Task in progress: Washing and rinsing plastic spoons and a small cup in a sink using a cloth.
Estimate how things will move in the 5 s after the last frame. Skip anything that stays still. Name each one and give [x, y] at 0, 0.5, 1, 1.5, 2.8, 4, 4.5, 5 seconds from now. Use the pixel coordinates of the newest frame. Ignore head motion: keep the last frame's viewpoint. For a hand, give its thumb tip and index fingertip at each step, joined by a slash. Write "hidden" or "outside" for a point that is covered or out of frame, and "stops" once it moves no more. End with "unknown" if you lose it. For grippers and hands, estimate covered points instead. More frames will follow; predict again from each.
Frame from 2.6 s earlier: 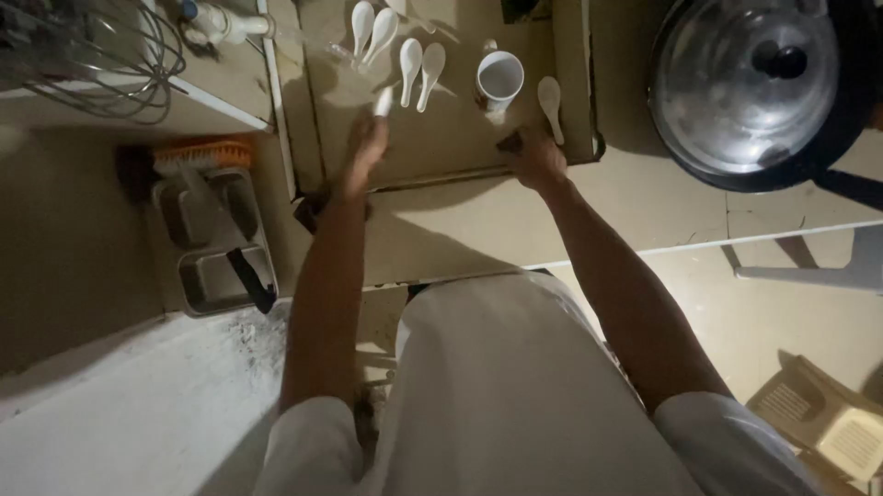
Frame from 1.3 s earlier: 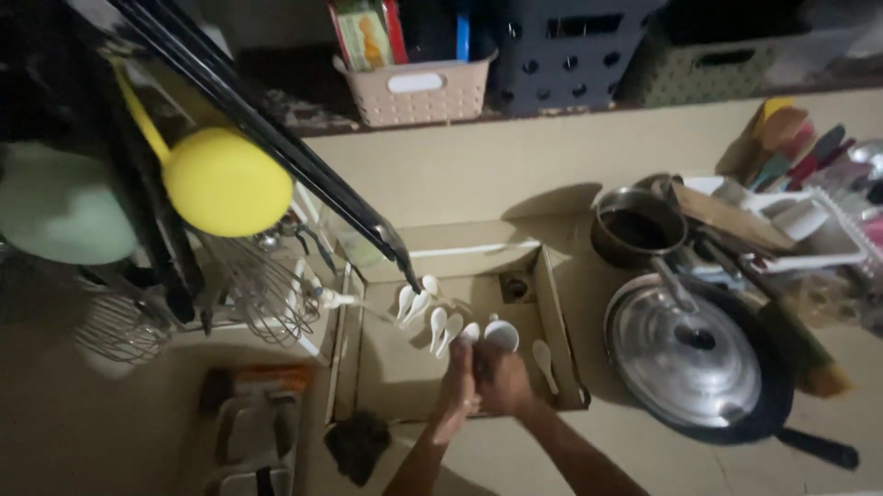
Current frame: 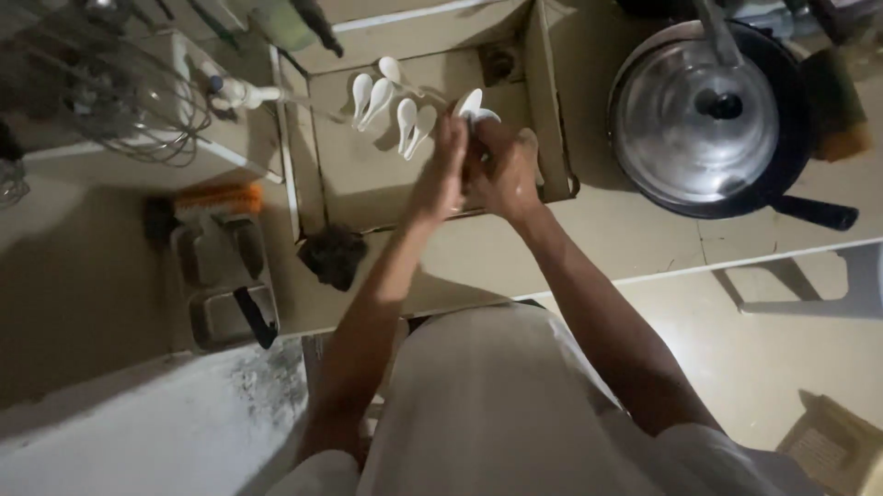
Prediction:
white plastic soup spoon: [468, 110] [455, 141] [481, 151] [472, 153] [434, 166] [430, 181] [427, 181] [470, 170]
dark gray dishcloth: [477, 149] [567, 140] [568, 112] [509, 117] [476, 146] [522, 153] [494, 151] [467, 222]
left hand: [452, 130]/[453, 112] [434, 140]/[476, 156] [476, 166]/[467, 156] [473, 175]/[468, 163] [449, 180]/[445, 157] [423, 172]/[433, 128] [376, 146]/[398, 170] [433, 182]/[426, 200]
right hand: [470, 145]/[477, 142] [581, 130]/[575, 121] [552, 110]/[560, 105] [499, 113]/[502, 111] [480, 132]/[466, 130] [537, 135]/[526, 132] [500, 164]/[518, 139] [456, 212]/[459, 187]

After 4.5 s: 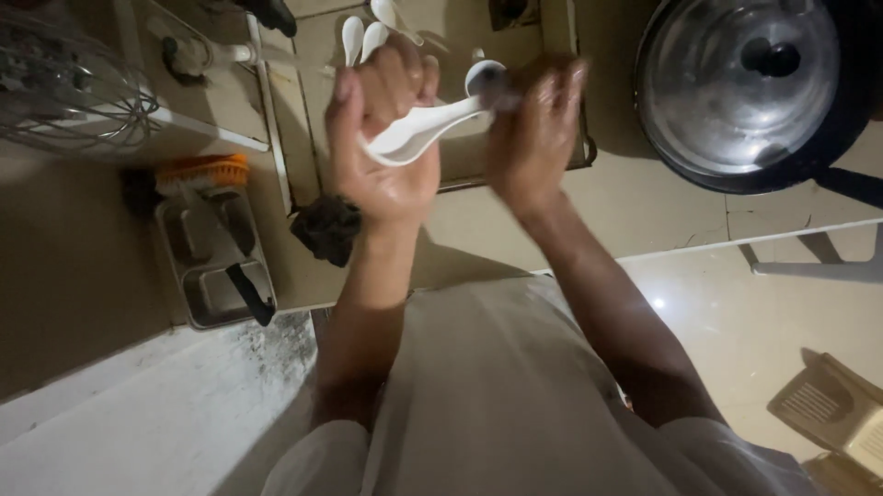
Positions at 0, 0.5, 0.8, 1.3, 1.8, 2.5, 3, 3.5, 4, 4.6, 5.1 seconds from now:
white plastic soup spoon: [418, 132] [465, 116] [406, 174] [404, 132] [385, 112] [353, 63] [350, 78] [475, 78] [491, 68] stops
white plastic soup spoon: [405, 58] [405, 58] [405, 58] [405, 58] [405, 58] [405, 58] [405, 58] [429, 48] [447, 41] [407, 38] [314, 25]
dark gray dishcloth: [501, 92] [469, 198] [485, 146] [437, 150] [467, 147] [553, 178] [550, 178] [547, 171] [564, 170] [562, 161] [550, 173]
left hand: [347, 97]/[379, 126] [424, 146]/[416, 165] [389, 178]/[395, 180] [382, 79]/[402, 101] [348, 51]/[367, 59] [329, 79]/[328, 80] [339, 89]/[338, 80] [459, 58]/[448, 45] [415, 76]/[404, 69] [381, 72]/[383, 82] [304, 52]/[321, 58]
right hand: [508, 108]/[533, 77] [455, 184]/[459, 153] [489, 142]/[478, 120] [439, 152]/[425, 130] [460, 159]/[460, 155] [550, 170]/[554, 157] [545, 169]/[556, 158] [543, 174]/[546, 160] [552, 177]/[555, 161] [552, 169]/[557, 157] [543, 173]/[550, 162]

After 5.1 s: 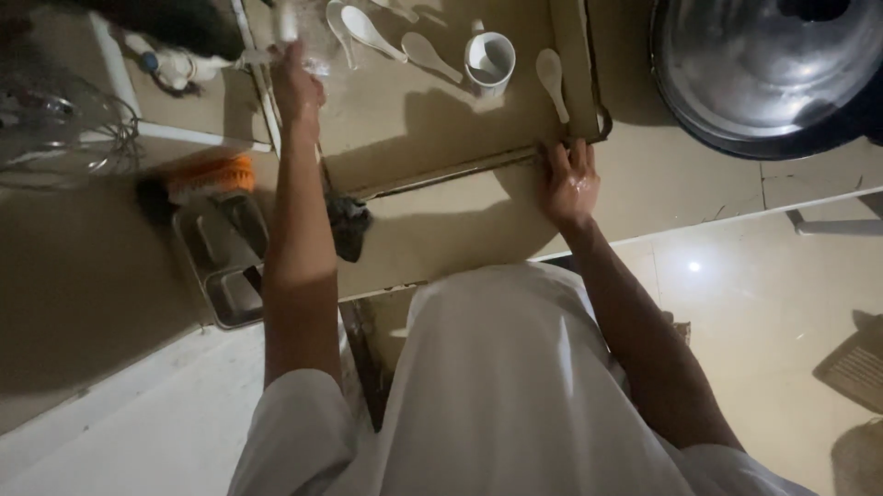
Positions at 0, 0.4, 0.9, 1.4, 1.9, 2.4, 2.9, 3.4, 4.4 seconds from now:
white plastic soup spoon: [288, 28] [344, 49] [421, 110] [396, 77] [506, 60] [459, 13] [486, 37] [472, 34] [425, 26]
dark gray dishcloth: [550, 160] [516, 109] [417, 95] [401, 20] [441, 22] [487, 15] outside outside [518, 92]
left hand: [294, 50]/[313, 53] [327, 63]/[339, 58] [432, 124]/[407, 119] [406, 95]/[395, 71] [492, 102]/[491, 70] [444, 33]/[460, 43] [478, 55]/[481, 5] [485, 5]/[497, 1] [383, 22]/[453, 8]
right hand: [543, 161]/[550, 149] [499, 101]/[502, 103] [420, 109]/[403, 86] [422, 53]/[413, 37] [458, 16]/[441, 15] [495, 20]/outside outside outside [505, 102]/[511, 76]

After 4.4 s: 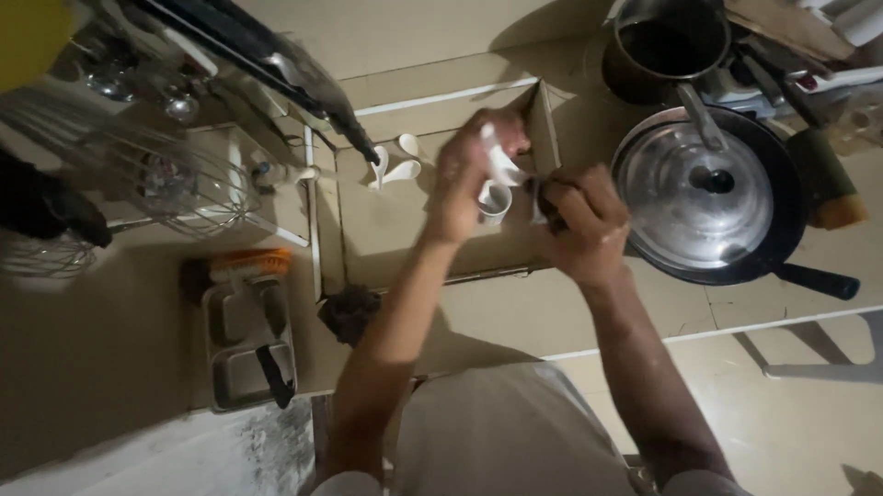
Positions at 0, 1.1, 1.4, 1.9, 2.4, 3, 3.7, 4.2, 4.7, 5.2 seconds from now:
white plastic soup spoon: [498, 160] [465, 200] [491, 219] [482, 226] [489, 196] [500, 280] [526, 259] [426, 206] [358, 202] [364, 174]
dark gray dishcloth: [549, 204] [480, 255] [512, 241] [523, 209] [508, 199] [533, 231] [578, 238] [545, 250] [545, 285] [548, 286]
left hand: [478, 155]/[508, 155] [440, 181]/[488, 173] [499, 247]/[523, 189] [477, 278]/[506, 193] [495, 250]/[481, 183] [503, 290]/[504, 216] [501, 289]/[524, 230] [436, 217]/[427, 211] [353, 182]/[349, 179] [362, 178]/[358, 178]
right hand: [539, 210]/[546, 193] [465, 247]/[460, 222] [495, 229]/[513, 216] [537, 171]/[549, 171] [524, 148]/[537, 160] [540, 207]/[569, 187] [599, 212]/[611, 216] [543, 225]/[550, 225] [547, 260]/[553, 263] [552, 263]/[558, 267]

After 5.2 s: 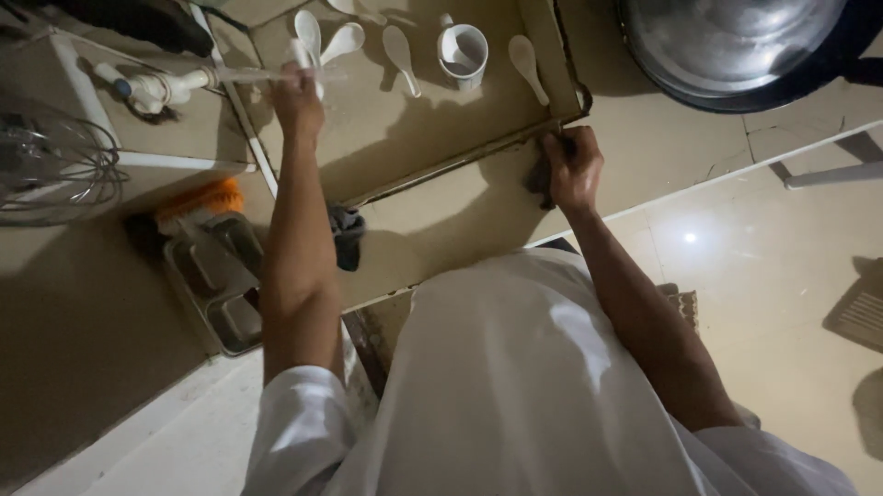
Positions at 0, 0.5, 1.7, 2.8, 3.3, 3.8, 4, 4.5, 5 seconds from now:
white plastic soup spoon: [304, 62] [322, 87] [369, 63] [442, 55] stops
white plastic soup spoon: [526, 63] [526, 63] [526, 63] [524, 37] [493, 84] [266, 119] [261, 118] [260, 215] [278, 205]
dark gray dishcloth: [548, 169] [548, 176] [542, 176] [556, 162] [578, 142] [419, 224] [399, 207] [263, 128] [396, 152]
left hand: [298, 71]/[294, 71] [309, 85]/[319, 87] [382, 55]/[364, 39] [530, 54]/[515, 60] [481, 98]/[481, 94] [248, 102]/[238, 92] [247, 105]/[244, 101] [243, 215]/[256, 197] [268, 205]/[275, 191]
right hand: [550, 140]/[557, 143] [552, 143]/[561, 147] [541, 149]/[546, 151] [556, 137]/[563, 145] [602, 130]/[580, 108] [427, 207]/[408, 193] [401, 202]/[389, 180] [254, 116]/[247, 113] [377, 140]/[383, 144]

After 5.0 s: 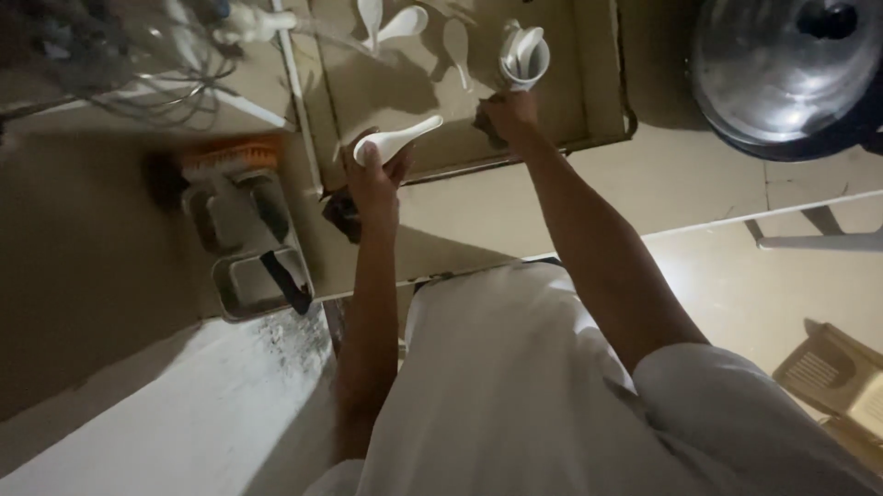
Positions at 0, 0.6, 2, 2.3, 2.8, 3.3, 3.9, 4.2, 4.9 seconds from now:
white plastic soup spoon: [390, 142] [460, 113] [546, 55] [545, 53] [570, 36] [529, 61] [553, 109] [564, 129] [572, 70]
dark gray dishcloth: [491, 121] [518, 105] [544, 136] [549, 104] [561, 92] [558, 48] [524, 103] [589, 86] [544, 131]
left hand: [368, 143]/[374, 132] [444, 110]/[454, 95] [535, 74]/[534, 74] [506, 64]/[520, 69] [518, 91]/[530, 63] [497, 76]/[528, 53] [512, 137]/[505, 107] [534, 140]/[544, 104] [534, 102]/[530, 117]
right hand: [477, 104]/[480, 111] [505, 117]/[502, 102] [539, 115]/[547, 99] [568, 100]/[575, 78] [556, 100]/[564, 58] [535, 88]/[531, 72] [519, 102]/[525, 82] [620, 23]/[600, 30] [571, 103]/[566, 80]

